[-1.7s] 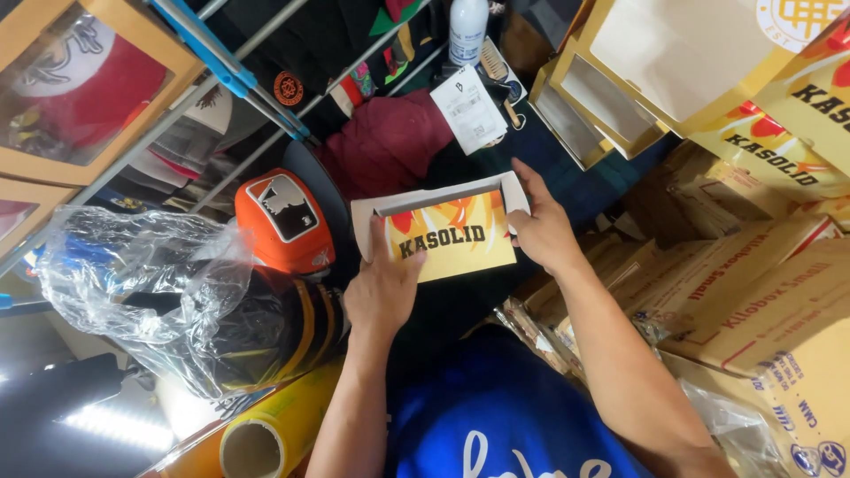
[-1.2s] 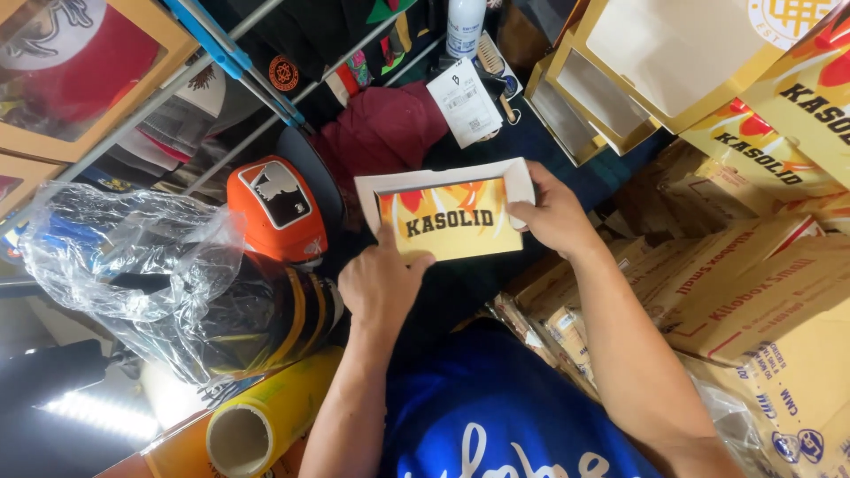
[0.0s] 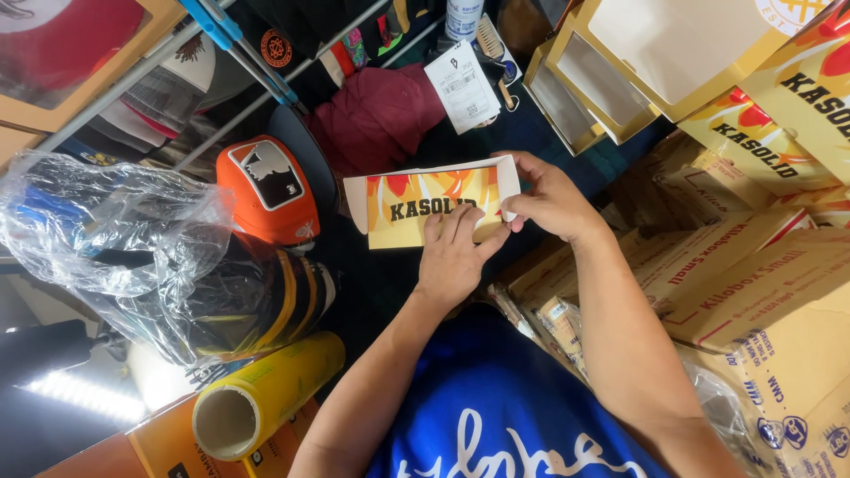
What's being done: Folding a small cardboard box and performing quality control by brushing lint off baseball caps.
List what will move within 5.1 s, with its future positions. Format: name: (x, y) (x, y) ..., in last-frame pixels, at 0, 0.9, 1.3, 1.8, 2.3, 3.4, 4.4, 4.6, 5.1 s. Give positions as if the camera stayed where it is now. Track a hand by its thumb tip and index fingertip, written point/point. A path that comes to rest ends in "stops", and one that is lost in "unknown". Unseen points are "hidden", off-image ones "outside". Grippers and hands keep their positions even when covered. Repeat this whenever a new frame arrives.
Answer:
left hand: (484, 239)/(507, 224) (483, 240)/(507, 227) (486, 241)/(504, 231) (402, 249)/(349, 238) (337, 210)/(344, 204) (350, 214)/(344, 197) (370, 224)/(344, 201) (399, 243)/(339, 174) (397, 262)/(378, 211)
right hand: (507, 206)/(492, 161) (507, 213)/(493, 165) (497, 226)/(491, 168) (494, 230)/(503, 168) (489, 238)/(492, 172) (489, 238)/(491, 173) (491, 237)/(493, 171) (491, 237)/(491, 171) (496, 249)/(494, 173)

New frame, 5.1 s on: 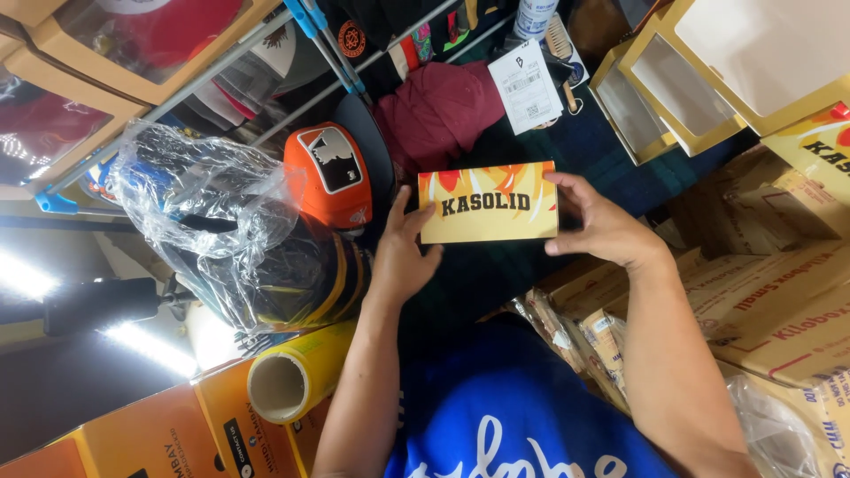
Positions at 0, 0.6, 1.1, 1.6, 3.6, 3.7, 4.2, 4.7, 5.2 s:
KASOLID flame-print cardboard box: (487, 203) (494, 253) (522, 216) (797, 280) hidden hidden hidden hidden hidden
orange cap with black-and-white logo: (333, 171) (333, 171) (333, 171) (333, 171) (333, 171) (333, 171) (330, 175) (434, 183) (589, 159)
black cap with yellow W logo: hidden hidden hidden hidden hidden hidden hidden (384, 207) (431, 184)
left hand: (445, 254)/(432, 202) (466, 265)/(436, 217) (455, 230)/(452, 199) (492, 283)/(466, 220) (483, 289)/(466, 241) (475, 294)/(460, 252) (458, 314)/(444, 283) (388, 229)/(423, 197) (373, 204)/(415, 183)
right hand: (548, 251)/(553, 174) (541, 250)/(550, 200) (583, 251)/(597, 219) outside outside outside (369, 157)/(382, 147) (494, 204)/(500, 204) (612, 215)/(612, 223)

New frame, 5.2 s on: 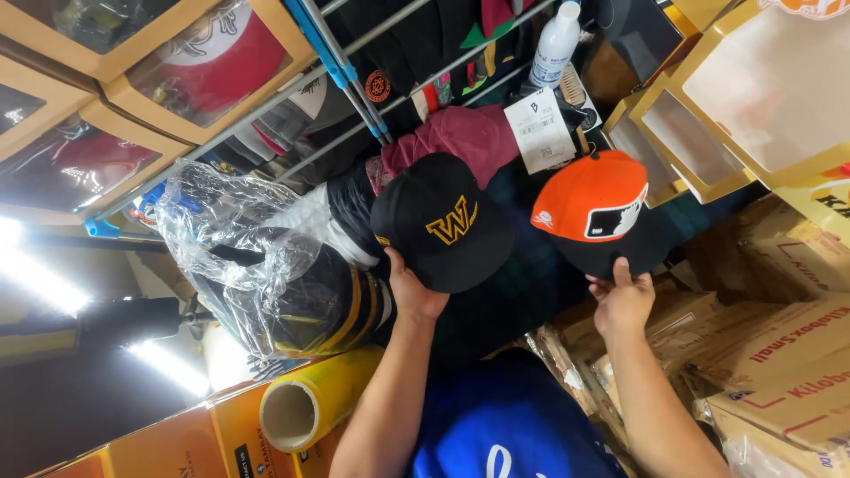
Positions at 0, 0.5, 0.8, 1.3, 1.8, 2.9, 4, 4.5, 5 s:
orange cap with black-and-white logo: (595, 206) (446, 259) stops
black cap with yellow W logo: (442, 223) (481, 234) (511, 253) (535, 241) (538, 234) (439, 210) (457, 220) (470, 195) (511, 207)
wooden lint brush: (574, 93) (574, 93) (574, 93) (574, 93) (574, 93) (574, 93) (587, 221) (604, 231) (604, 249)
left hand: (387, 240)/(427, 221) (419, 241)/(467, 225) (521, 268)/(512, 260) (464, 209)/(462, 200) (538, 266)/(528, 241) (380, 251)/(413, 215) (386, 248)/(435, 220) (388, 226)/(449, 194) (416, 229)/(485, 200)
right hand: (619, 258)/(620, 266) (530, 290)/(524, 259) (541, 267)/(539, 250) (583, 272)/(579, 249) (559, 266)/(561, 258) (515, 187)/(512, 183) (568, 263)/(593, 244) (596, 268)/(597, 257) (610, 273)/(619, 264)

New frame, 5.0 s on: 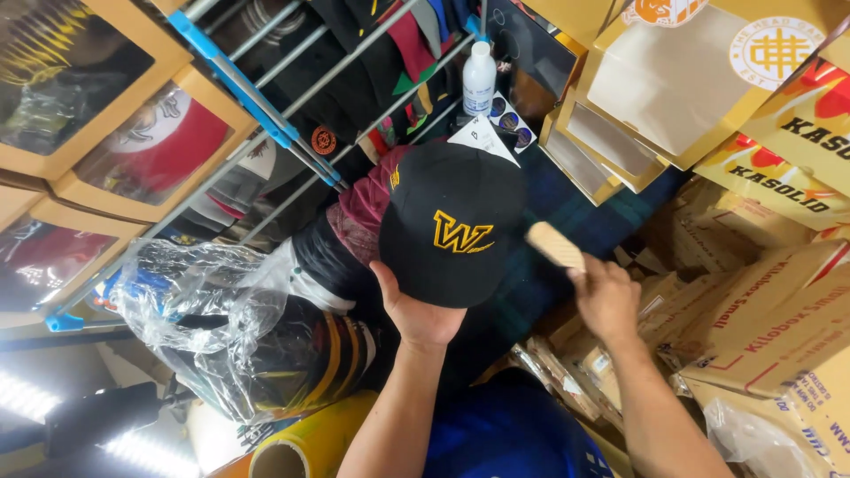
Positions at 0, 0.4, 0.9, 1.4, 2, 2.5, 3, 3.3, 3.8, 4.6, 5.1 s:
black cap with yellow W logo: (452, 224) (452, 223) (482, 216) (465, 212) (497, 214) (492, 198) (505, 201) (537, 205) (499, 184) (474, 202) (471, 190)
wooden lint brush: (558, 248) (525, 257) (436, 203) (441, 239) (445, 242) (475, 227) (469, 247) (482, 201) (464, 232) (545, 240) (559, 228)
left hand: (369, 261)/(427, 222) (363, 261)/(425, 224) (433, 272)/(469, 235) (397, 263)/(460, 231) (405, 254)/(470, 224) (419, 234)/(478, 200) (425, 240)/(483, 230) (450, 242)/(507, 226) (418, 225)/(481, 205) (389, 233)/(454, 201) (382, 227)/(448, 197)
right hand: (566, 269)/(573, 259) (535, 267)/(545, 270) (462, 242)/(452, 224) (481, 266)/(467, 249) (480, 267)/(465, 248) (511, 258)/(503, 232) (506, 277)/(495, 254) (505, 240)/(496, 219) (495, 265)/(484, 250) (565, 271)/(558, 255) (580, 262)/(573, 244)

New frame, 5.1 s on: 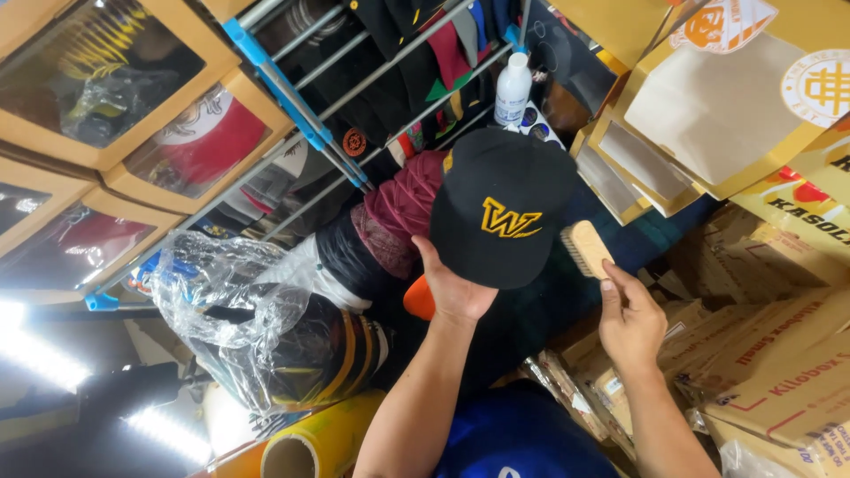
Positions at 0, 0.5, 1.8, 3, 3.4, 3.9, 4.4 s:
black cap with yellow W logo: (502, 207) (487, 219) (476, 238) (458, 219) (475, 217) (499, 218) (482, 226)
wooden lint brush: (588, 252) (590, 254) (479, 182) (541, 240) (486, 281) (449, 241) (490, 288)
left hand: (411, 236)/(479, 212) (415, 231)/(465, 208) (428, 240)/(470, 229) (376, 239)/(423, 212) (391, 241)/(441, 213) (435, 260)/(463, 246) (405, 254)/(442, 228)
right hand: (605, 286)/(600, 268) (599, 281)/(593, 270) (527, 192)/(505, 182) (562, 263)/(556, 251) (518, 295)/(511, 292) (485, 276)/(468, 260) (528, 301)/(524, 298)

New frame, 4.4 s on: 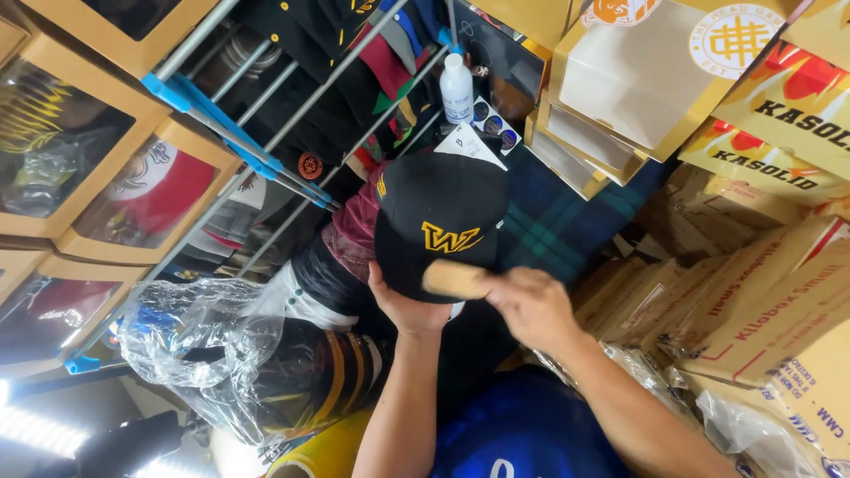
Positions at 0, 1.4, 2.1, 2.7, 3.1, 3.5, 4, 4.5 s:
black cap with yellow W logo: (438, 223) (398, 275) (392, 269) (469, 232) (475, 228) (497, 239) (440, 241) (467, 223)
wooden lint brush: (457, 281) (489, 235) (516, 208) stops
left hand: (368, 263)/(401, 231) (449, 269)/(476, 275) (444, 252)/(472, 246) (457, 285)/(433, 242) (503, 291)/(512, 258) (415, 240)/(430, 217) (481, 271)/(477, 255) (403, 310)/(440, 264)
right hand: (497, 287)/(494, 285) (517, 263)/(511, 257) (456, 342)/(464, 270) (511, 260)/(518, 240) (569, 259)/(501, 278) (538, 278)/(517, 298) (529, 293)/(521, 297) (514, 282)/(502, 276)

